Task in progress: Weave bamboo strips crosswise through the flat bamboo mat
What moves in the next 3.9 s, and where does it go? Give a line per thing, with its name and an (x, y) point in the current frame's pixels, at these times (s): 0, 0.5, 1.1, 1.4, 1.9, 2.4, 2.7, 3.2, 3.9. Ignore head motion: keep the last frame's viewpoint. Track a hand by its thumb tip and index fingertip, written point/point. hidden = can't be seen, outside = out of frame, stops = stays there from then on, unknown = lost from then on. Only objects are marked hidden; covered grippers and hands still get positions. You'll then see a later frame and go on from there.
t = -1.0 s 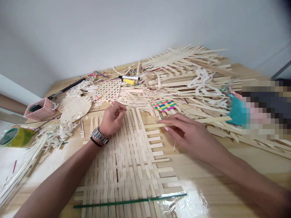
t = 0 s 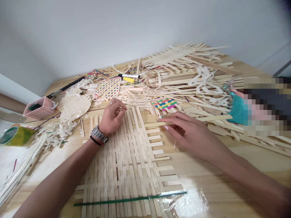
long pale bamboo strip: (176, 122) (176, 121) (174, 119) (175, 120) (168, 123) (169, 122) (170, 123) (172, 123) (169, 122)
left hand: (122, 110)/(126, 111) (123, 108)/(124, 108) (118, 115)/(115, 98) (117, 117)/(119, 105) (122, 122)/(128, 121) (124, 125)/(129, 123) (125, 125)/(130, 124) (126, 124)/(130, 123) (126, 122)/(130, 123)

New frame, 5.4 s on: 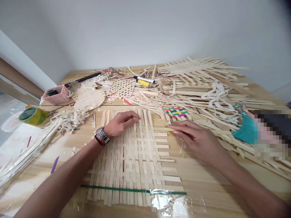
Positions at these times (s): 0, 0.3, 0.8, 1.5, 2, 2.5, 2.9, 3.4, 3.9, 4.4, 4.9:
left hand: (138, 119)/(140, 121) (138, 120)/(140, 121) (138, 121)/(140, 122) (135, 123)/(140, 121) (132, 123)/(138, 118) (126, 115)/(131, 112) (131, 119)/(134, 110) (131, 122)/(136, 111) (131, 122)/(136, 113) stops

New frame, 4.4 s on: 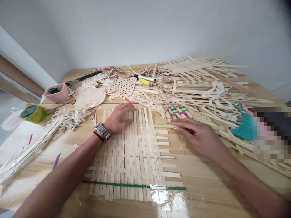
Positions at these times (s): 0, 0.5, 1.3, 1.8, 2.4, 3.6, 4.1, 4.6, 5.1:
left hand: (131, 120)/(137, 112) (132, 120)/(137, 112) (131, 119)/(137, 112) (128, 117)/(134, 108) (126, 117)/(133, 106) (128, 113)/(129, 105) (129, 114)/(132, 111) (131, 116)/(131, 117) (131, 116)/(132, 117)

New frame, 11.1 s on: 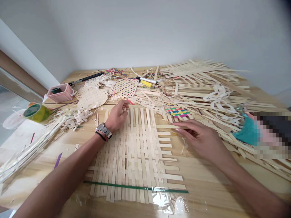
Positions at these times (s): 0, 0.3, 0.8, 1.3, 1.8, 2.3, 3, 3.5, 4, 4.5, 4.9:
left hand: (125, 113)/(129, 106) (124, 113)/(130, 105) (122, 114)/(132, 106) (127, 111)/(131, 109) (127, 110)/(128, 107) (128, 109)/(128, 106) (132, 111)/(132, 112) (132, 111)/(132, 112) (133, 110)/(132, 112) (133, 111)/(132, 114) (134, 112)/(132, 115)

